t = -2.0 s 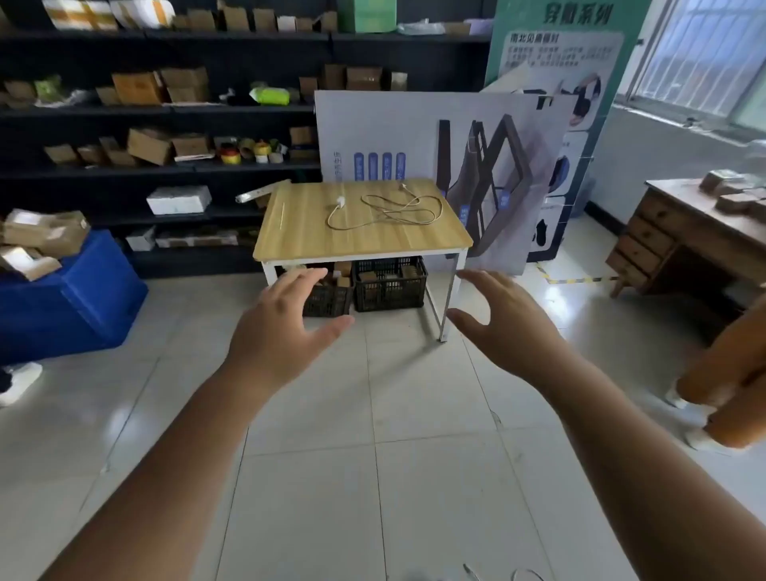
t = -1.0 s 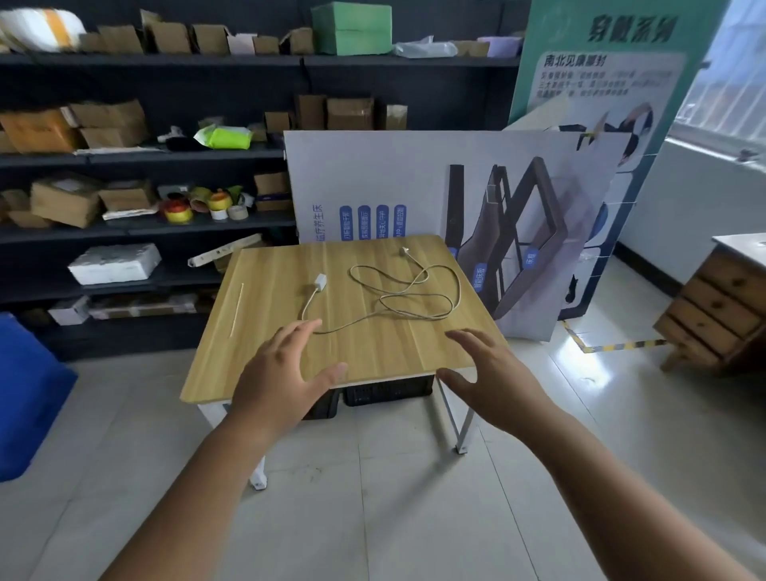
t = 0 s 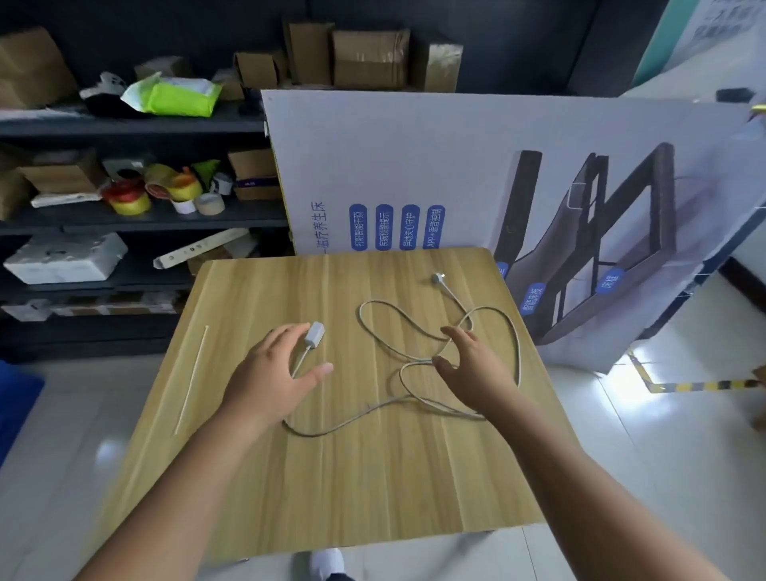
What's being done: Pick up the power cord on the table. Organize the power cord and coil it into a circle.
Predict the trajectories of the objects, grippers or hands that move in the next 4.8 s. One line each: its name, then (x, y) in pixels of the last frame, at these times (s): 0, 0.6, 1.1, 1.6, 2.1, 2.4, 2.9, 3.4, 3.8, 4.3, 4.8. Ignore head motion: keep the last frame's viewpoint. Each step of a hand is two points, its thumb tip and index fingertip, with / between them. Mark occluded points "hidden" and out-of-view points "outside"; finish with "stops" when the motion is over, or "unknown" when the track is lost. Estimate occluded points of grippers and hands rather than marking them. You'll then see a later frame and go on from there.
grey power cord with white plug and socket: (413, 363) (413, 363) (413, 363) (406, 360) (358, 302) (371, 334) (408, 332) (408, 325) (437, 309) (438, 311) (458, 296)
left hand: (327, 359)/(306, 319) (340, 302)/(328, 283) (342, 324)/(334, 313) (347, 307)/(340, 293) (368, 304)/(370, 278) (341, 329)/(318, 319) (359, 344)/(354, 352) (405, 222)/(391, 207) (389, 248)/(391, 266) (420, 229)/(429, 240) (416, 308)/(423, 271)
right hand: (433, 356)/(442, 326) (445, 290)/(455, 280) (450, 298)/(451, 284) (418, 279)/(415, 284) (387, 175)/(371, 181) (442, 97)/(416, 107) (546, 171)/(529, 178) (426, 226)/(414, 231) (476, 168)/(460, 176) (419, 232)/(414, 233) (460, 186)/(459, 206)

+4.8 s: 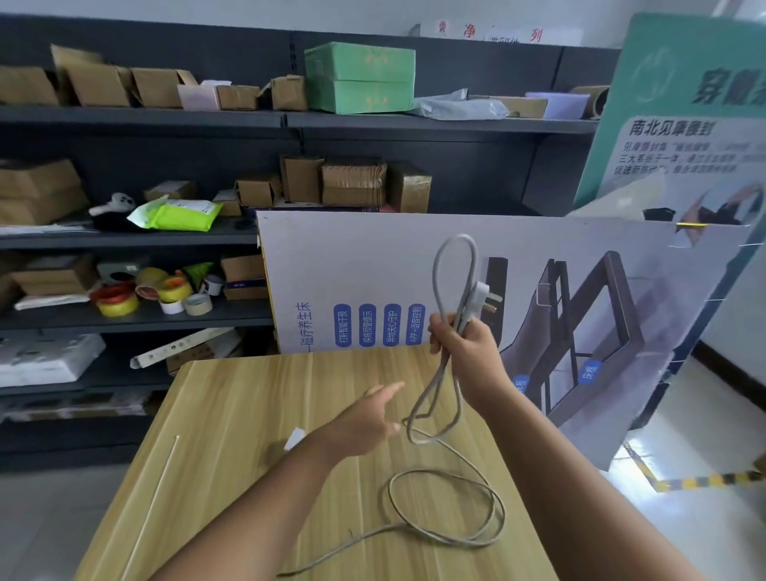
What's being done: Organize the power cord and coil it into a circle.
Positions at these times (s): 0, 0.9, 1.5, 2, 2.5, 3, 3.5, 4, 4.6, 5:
grey power cord with white plug and socket: (437, 425) (460, 418) (422, 410) (420, 406) (455, 367) (422, 403) (415, 398) (428, 373) (422, 401) (421, 383)
left hand: (398, 427)/(404, 385) (440, 430)/(451, 439) (396, 395)/(428, 347) (361, 405)/(390, 384) (372, 371)/(387, 374) (425, 336)/(431, 326) (414, 322)/(403, 323) (413, 412)/(422, 435) (329, 283)/(350, 291) (406, 354)/(425, 343)
right hand: (432, 316)/(433, 333) (447, 300)/(458, 327) (432, 331)/(417, 340) (404, 327)/(404, 338) (445, 299)/(454, 308) (411, 344)/(396, 354) (388, 360)/(385, 354) (420, 294)/(434, 326) (412, 345)/(419, 358) (412, 323)/(409, 337)

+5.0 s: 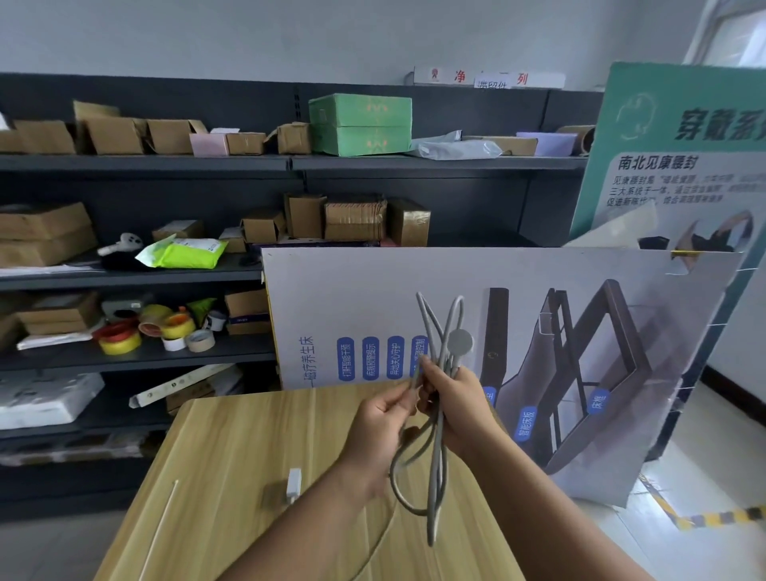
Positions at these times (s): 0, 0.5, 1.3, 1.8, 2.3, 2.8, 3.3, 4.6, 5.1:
grey power cord with white plug and socket: (433, 425) (427, 435) (459, 414) (453, 417) (439, 429) (440, 422) (457, 403) (443, 441) (467, 403)
left hand: (415, 393)/(433, 381) (421, 416)/(398, 375) (455, 473)/(465, 452) (394, 414)/(379, 372) (384, 375)/(394, 356) (401, 380)/(414, 366) (410, 503)/(408, 491) (385, 394)/(395, 361) (404, 446)/(411, 451)
right hand: (419, 360)/(417, 374) (392, 387)/(394, 393) (439, 350)/(442, 364) (421, 377)/(443, 390) (413, 375)/(421, 393) (408, 389)/(419, 398) (434, 353)/(453, 375) (416, 401)/(409, 397) (443, 371)/(437, 363)

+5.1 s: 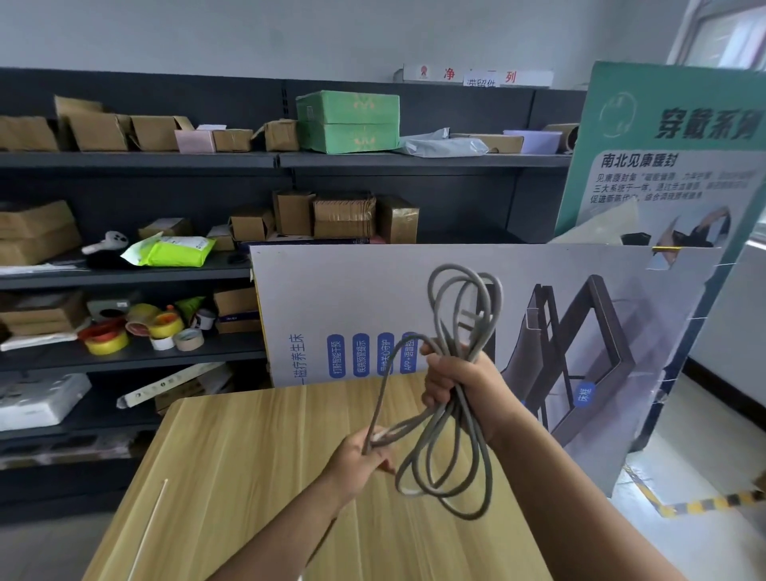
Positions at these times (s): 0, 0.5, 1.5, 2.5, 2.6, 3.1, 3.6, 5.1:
grey power cord with white plug and socket: (450, 395) (426, 428) (443, 381) (435, 416) (433, 412) (420, 398) (438, 411) (472, 465)
left hand: (391, 438)/(397, 443) (372, 370)/(381, 349) (428, 465)/(401, 409) (377, 402)/(374, 377) (387, 403)/(396, 368) (409, 403)/(421, 364) (419, 431)/(421, 427) (490, 476)/(483, 459)
right hand: (425, 364)/(420, 356) (398, 392)/(401, 399) (428, 349)/(433, 366) (420, 377)/(424, 385) (417, 376)/(418, 383) (395, 374)/(397, 380) (427, 371)/(432, 385) (457, 420)/(454, 395)

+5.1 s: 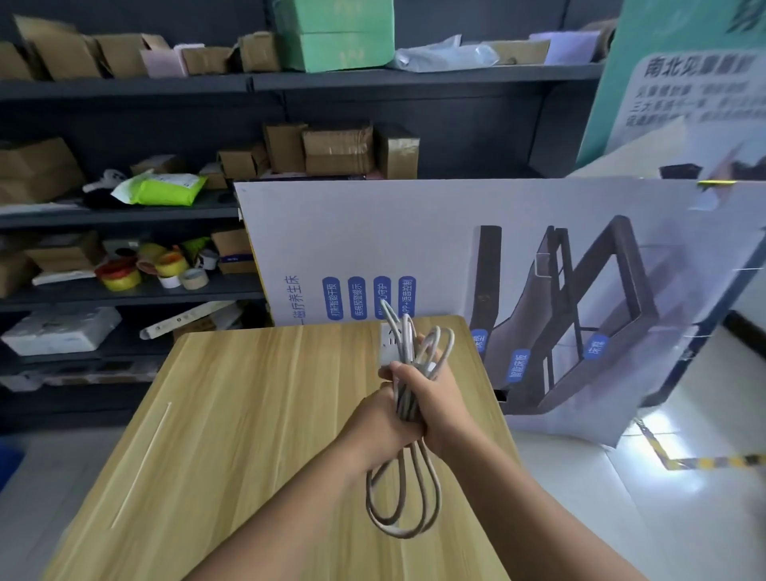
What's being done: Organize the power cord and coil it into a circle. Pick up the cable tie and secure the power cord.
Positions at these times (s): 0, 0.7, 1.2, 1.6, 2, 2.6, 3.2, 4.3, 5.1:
grey power cord with white plug and socket: (407, 413) (323, 445) (123, 425) (9, 503) outside (38, 521) (67, 503) (244, 368) (317, 358)
white cable tie: (141, 465) (141, 465) (141, 465) (141, 465) (137, 458) (154, 428) (201, 526) hidden (375, 416)
left hand: (424, 426)/(424, 409) (357, 437)/(357, 448) (155, 413)/(144, 422) (42, 485)/(20, 502) (25, 529)/(4, 545) (63, 508)/(50, 518) (95, 488)/(77, 504) (267, 387)/(258, 390) (341, 383)/(348, 369)
right hand: (391, 368)/(400, 342) (322, 394)/(316, 380) (184, 381)/(181, 390) (130, 487)/(124, 485) (138, 453)/(151, 450) (168, 428)/(178, 417) (180, 466)/(176, 457) (279, 372)/(259, 373) (323, 354)/(311, 351)

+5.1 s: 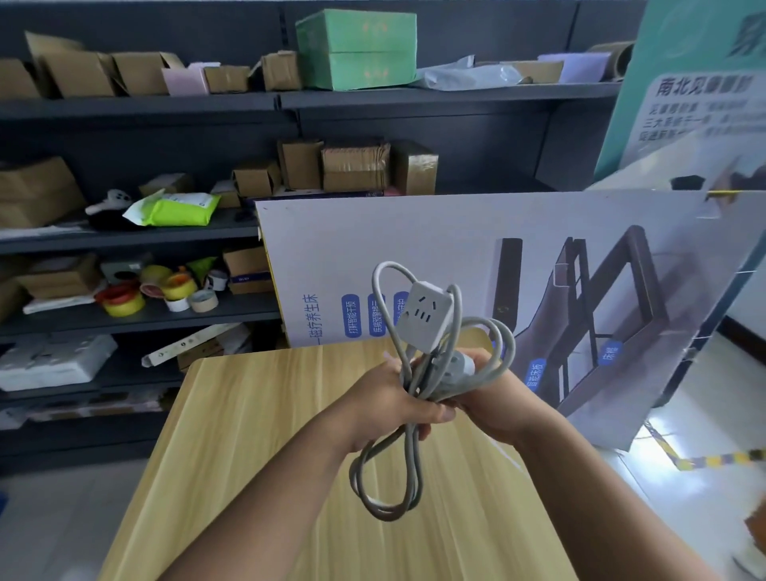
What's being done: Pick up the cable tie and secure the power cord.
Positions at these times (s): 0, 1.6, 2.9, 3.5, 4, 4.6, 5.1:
grey power cord with white plug and socket: (416, 386) (335, 364) (332, 378) (334, 377) (335, 372) (333, 358) (340, 366)
white cable tie: (498, 447) (386, 359) (379, 346) (366, 355) (373, 361) (369, 344) (374, 352)
left hand: (451, 412)/(450, 396) (353, 354)/(356, 355) (360, 360)/(361, 345) (362, 358)/(365, 343) (368, 358)/(363, 349) (364, 346)/(357, 342) (374, 355)/(366, 345)
right hand: (423, 381)/(409, 379) (335, 350)/(326, 344) (439, 328)/(403, 317) (391, 357)/(393, 361) (403, 353)/(377, 349) (395, 356)/(406, 332) (397, 356)/(403, 364)

